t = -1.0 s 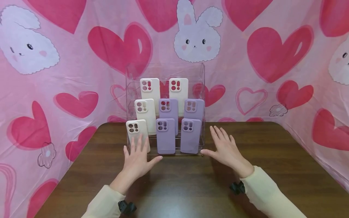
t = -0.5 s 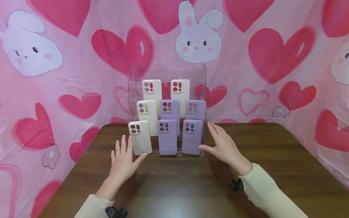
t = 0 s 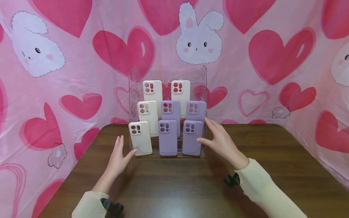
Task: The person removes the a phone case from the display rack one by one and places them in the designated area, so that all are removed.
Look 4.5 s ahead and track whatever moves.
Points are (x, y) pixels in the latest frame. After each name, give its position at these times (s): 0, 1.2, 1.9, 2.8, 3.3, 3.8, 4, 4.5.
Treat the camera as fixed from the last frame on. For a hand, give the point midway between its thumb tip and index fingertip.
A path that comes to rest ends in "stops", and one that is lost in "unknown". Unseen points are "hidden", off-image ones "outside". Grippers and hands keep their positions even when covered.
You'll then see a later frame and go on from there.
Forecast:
purple phone case: (193, 138) (193, 138) (192, 139) (187, 132) (176, 138) (164, 151) (160, 158) (152, 172)
right hand: (202, 130) (199, 125) (200, 127) (196, 120) (184, 124) (172, 134) (168, 139) (160, 150)

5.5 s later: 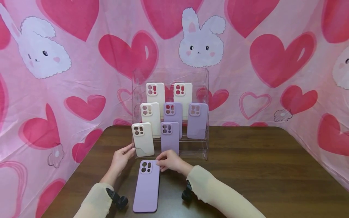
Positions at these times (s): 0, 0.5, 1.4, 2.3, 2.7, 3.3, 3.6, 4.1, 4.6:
right hand: (155, 165) (155, 169) (155, 168) (161, 144) (168, 131) (176, 121) (177, 123) (177, 125) (176, 127)

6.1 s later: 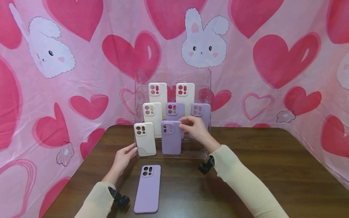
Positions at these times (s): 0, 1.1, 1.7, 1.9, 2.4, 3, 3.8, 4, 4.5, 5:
purple phone case: (171, 137) (173, 163) (172, 175) (173, 179) (173, 185) (172, 187) stops
right hand: (179, 125) (180, 145) (180, 156) (180, 159) (179, 164) (178, 168) (178, 168) (178, 168) (178, 168) (176, 160)

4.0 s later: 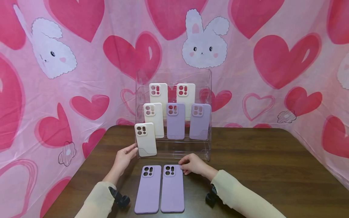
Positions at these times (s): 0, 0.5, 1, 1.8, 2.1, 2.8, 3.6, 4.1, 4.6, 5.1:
cream phone case: (146, 139) (146, 139) (146, 139) (146, 139) (146, 139) (146, 139) (146, 141) (145, 142) (147, 138) (155, 136)
right hand: (178, 169) (178, 168) (176, 160) (168, 130) (162, 125) (152, 124) (148, 128) (148, 129) (152, 126) (161, 123)

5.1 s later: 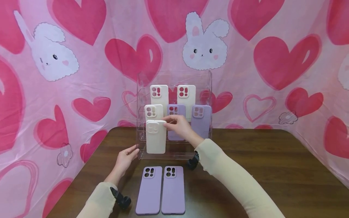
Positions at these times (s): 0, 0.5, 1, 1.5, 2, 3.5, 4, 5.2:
cream phone case: (156, 137) (164, 143) (174, 149) (184, 156) (193, 170) (198, 189) stops
right hand: (162, 124) (171, 129) (183, 133) (194, 138) (200, 149) (201, 169) (201, 170) (203, 149)

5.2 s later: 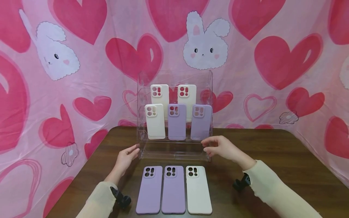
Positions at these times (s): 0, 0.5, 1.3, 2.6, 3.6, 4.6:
purple phone case: (201, 122) (201, 122) (201, 122) (201, 124) (201, 122) (205, 115)
right hand: (204, 149) (210, 119) (211, 103) (209, 108) (209, 107) (217, 100)

